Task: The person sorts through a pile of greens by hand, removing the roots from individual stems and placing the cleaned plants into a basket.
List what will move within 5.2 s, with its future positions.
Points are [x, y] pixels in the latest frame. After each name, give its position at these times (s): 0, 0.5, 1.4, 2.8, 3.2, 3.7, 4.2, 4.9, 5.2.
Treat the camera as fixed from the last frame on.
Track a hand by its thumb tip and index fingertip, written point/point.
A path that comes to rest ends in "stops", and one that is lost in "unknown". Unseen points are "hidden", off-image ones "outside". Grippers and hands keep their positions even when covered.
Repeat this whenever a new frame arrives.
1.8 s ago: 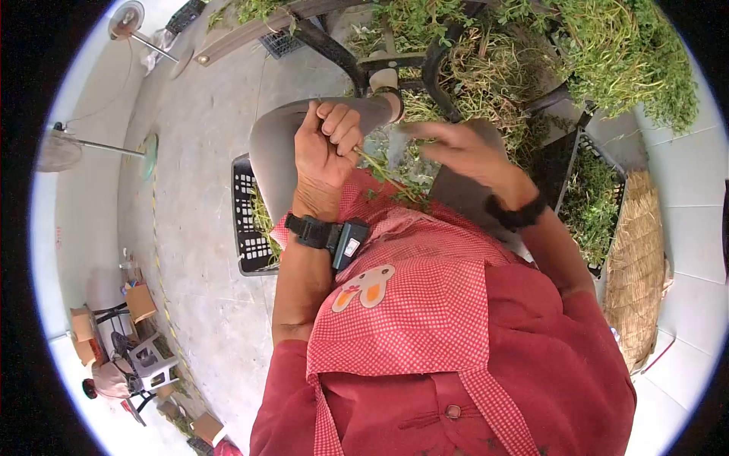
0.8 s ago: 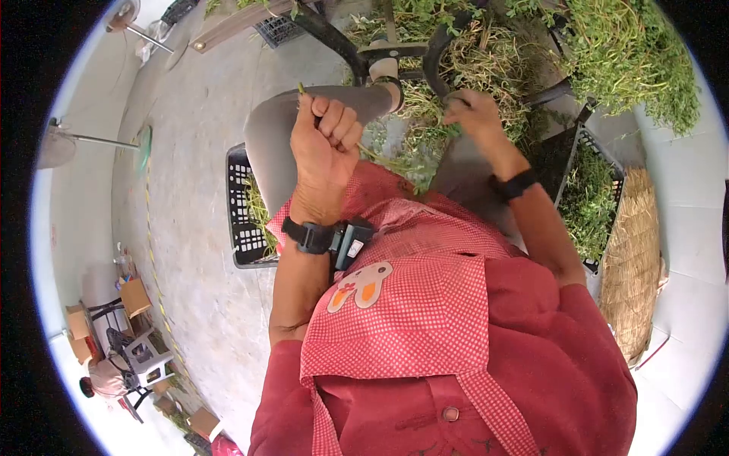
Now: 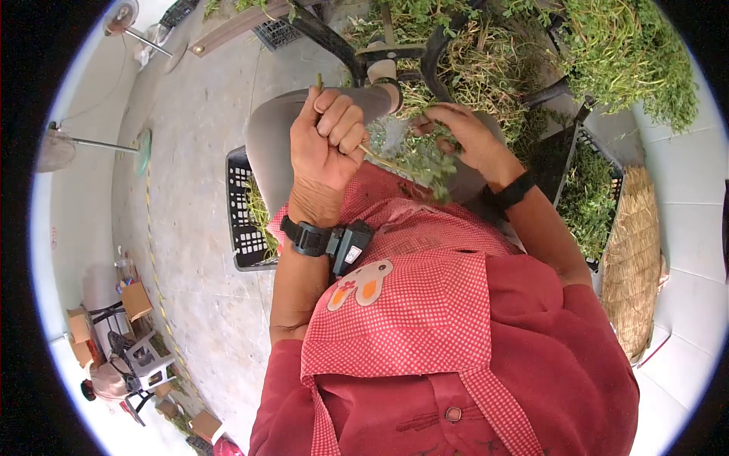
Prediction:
thin green purslane stems: [369, 153] [371, 155] [360, 149] [364, 129] [272, 124] [383, 132] [360, 126] [362, 121] [345, 115]
left hand: [313, 87]/[317, 110] [319, 95]/[323, 118] [304, 100]/[313, 118] [321, 88]/[341, 113] [244, 94]/[270, 124] [405, 123]/[415, 114] [369, 103]/[387, 111] [376, 110]/[394, 124] [367, 105]/[383, 125]
right hand: [425, 113]/[417, 122] [405, 158]/[395, 171] [399, 165]/[403, 177] [412, 123]/[418, 127] [461, 107]/[458, 105] [495, 57]/[488, 83] [424, 105]/[414, 110] [414, 139]/[404, 138] [458, 108]/[449, 96]

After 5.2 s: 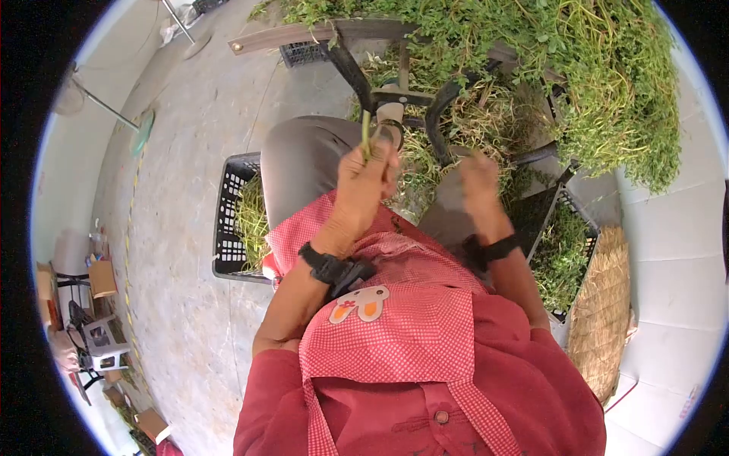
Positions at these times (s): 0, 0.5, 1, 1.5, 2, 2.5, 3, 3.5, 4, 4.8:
thin green purslane stems: [368, 148] [399, 175] [406, 173] [373, 174] [382, 183] [383, 178] [370, 164] [240, 122] hidden hidden
left hand: [389, 143]/[398, 163] [414, 175]/[416, 175] [415, 172]/[428, 164] [373, 144]/[403, 152] [371, 139]/[414, 139] [357, 134]/[398, 125] [356, 132]/[396, 129] [248, 110]/[280, 107] [229, 163]/[210, 162] unknown
right hand: [459, 159]/[453, 148] [405, 174]/[402, 156] [464, 149]/[455, 155] [583, 227]/[590, 216] [518, 203]/[513, 202] [417, 203]/[405, 195] [413, 204]/[405, 210] [429, 212]/[430, 222] [494, 160]/[497, 164] [513, 2]/[525, 1]

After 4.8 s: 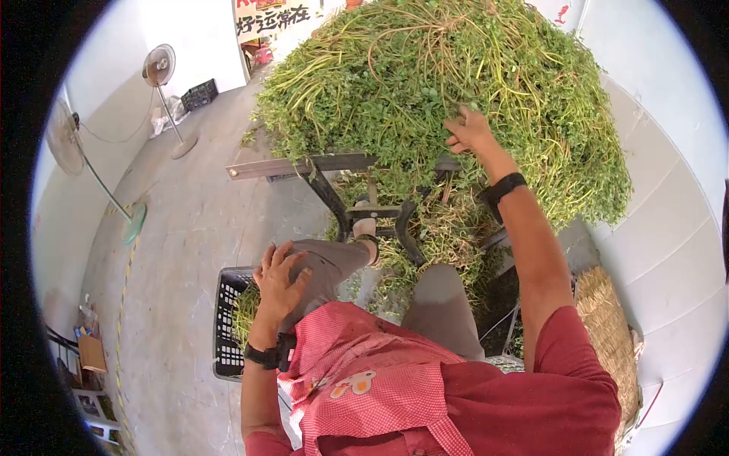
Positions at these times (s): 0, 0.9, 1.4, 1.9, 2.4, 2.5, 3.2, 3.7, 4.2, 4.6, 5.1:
branching leafy purslane plant: [424, 46] [424, 46] [436, 61] [557, 178] [436, 265] [431, 266] [402, 269] [393, 260] [402, 269] [394, 273] [390, 277]
right hand: [448, 117]/[459, 109] [459, 86]/[462, 92] [458, 58]/[457, 63] [517, 126]/[509, 122] [446, 229]/[431, 225] [438, 233]/[424, 228] [402, 251]/[400, 240] [413, 210]/[404, 213] [400, 232]/[394, 233] [394, 249]/[392, 239] [393, 249]/[393, 244]

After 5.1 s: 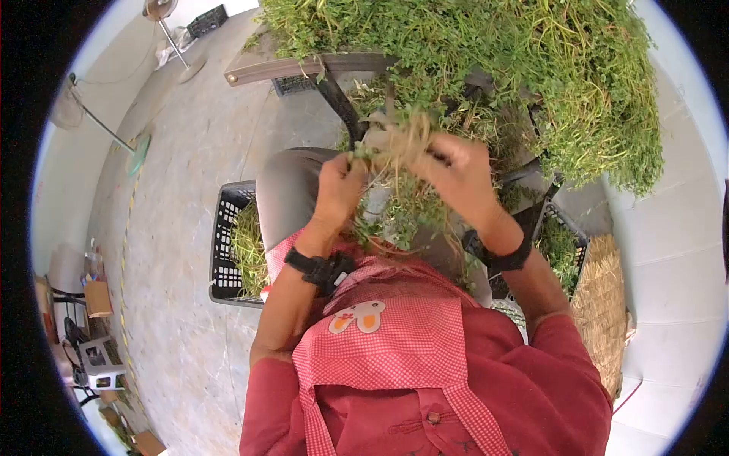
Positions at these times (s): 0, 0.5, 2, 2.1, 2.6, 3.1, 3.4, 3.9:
branching leafy purslane plant: [401, 188] [402, 187] [401, 194] [392, 202] [397, 188] [408, 194] [409, 196] [387, 203]
left hand: [364, 158]/[368, 165] [356, 154]/[354, 163] [388, 188]/[384, 176] [380, 184]/[377, 174] [361, 154]/[363, 156] [403, 181]/[405, 174] [404, 187]/[408, 180] [377, 164]/[381, 170]
right hand: [408, 155]/[409, 150] [443, 133]/[434, 136] [405, 177]/[407, 164] [398, 188]/[405, 165] [433, 135]/[426, 132] [426, 147]/[418, 145] [424, 150]/[417, 148] [400, 173]/[399, 157]

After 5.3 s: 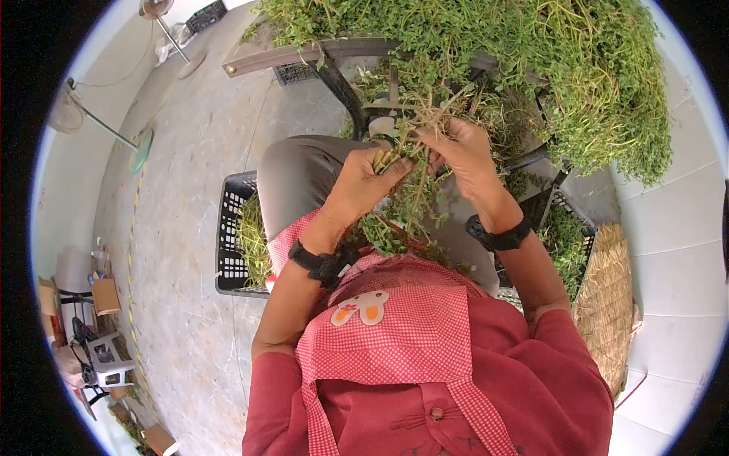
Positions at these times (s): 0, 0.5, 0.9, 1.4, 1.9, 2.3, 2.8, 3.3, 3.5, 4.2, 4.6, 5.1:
branching leafy purslane plant: [408, 188] [400, 192] [397, 193] [405, 191] [405, 195] [382, 201] [346, 176] [368, 208] [369, 207] [376, 205] stops
left hand: [407, 166]/[400, 172] [384, 154]/[384, 166] [387, 153]/[387, 162] [402, 159]/[397, 165] [415, 169]/[414, 177] [376, 156]/[383, 161] [293, 122]/[304, 123] [331, 136]/[350, 137] [341, 141]/[357, 144] [375, 151]/[381, 157] [356, 144]/[364, 148] [357, 147]/[365, 152]
right hand: [420, 131]/[422, 132] [417, 140]/[417, 137] [410, 156]/[413, 149] [423, 126]/[424, 124] [422, 126]/[422, 122] [404, 197]/[411, 171] [446, 175]/[445, 174] [438, 130]/[429, 114] [377, 158]/[370, 145] [396, 147]/[397, 154] [419, 158]/[402, 156] [403, 176]/[404, 180]

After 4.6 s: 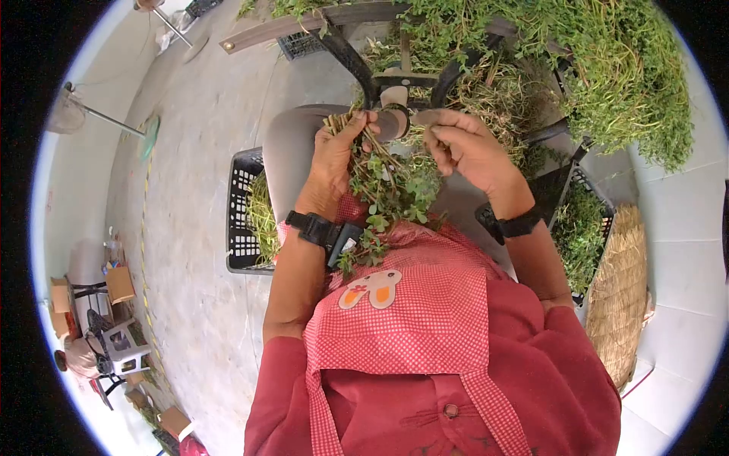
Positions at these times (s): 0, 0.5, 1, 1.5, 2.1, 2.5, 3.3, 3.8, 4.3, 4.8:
branching leafy purslane plant: [385, 178] [390, 180] [392, 177] [397, 177] [401, 174] [401, 171] [395, 164] [392, 168] [396, 178] [396, 173]
left hand: [364, 112]/[373, 117] [365, 116]/[374, 121] [371, 117]/[378, 123] [374, 119]/[377, 123] [372, 120]/[379, 126] [372, 120]/[379, 125] [365, 114]/[372, 118] [367, 115]/[374, 117] [387, 127]/[393, 127] [378, 125]/[383, 125]
right hand: [434, 127]/[416, 125] [417, 147]/[418, 151] [421, 132]/[412, 129] [400, 145]/[402, 141] [413, 149]/[404, 148] [415, 150]/[409, 152] [476, 109]/[466, 109] [413, 141]/[408, 146] [420, 139]/[422, 149] [425, 131]/[430, 141]

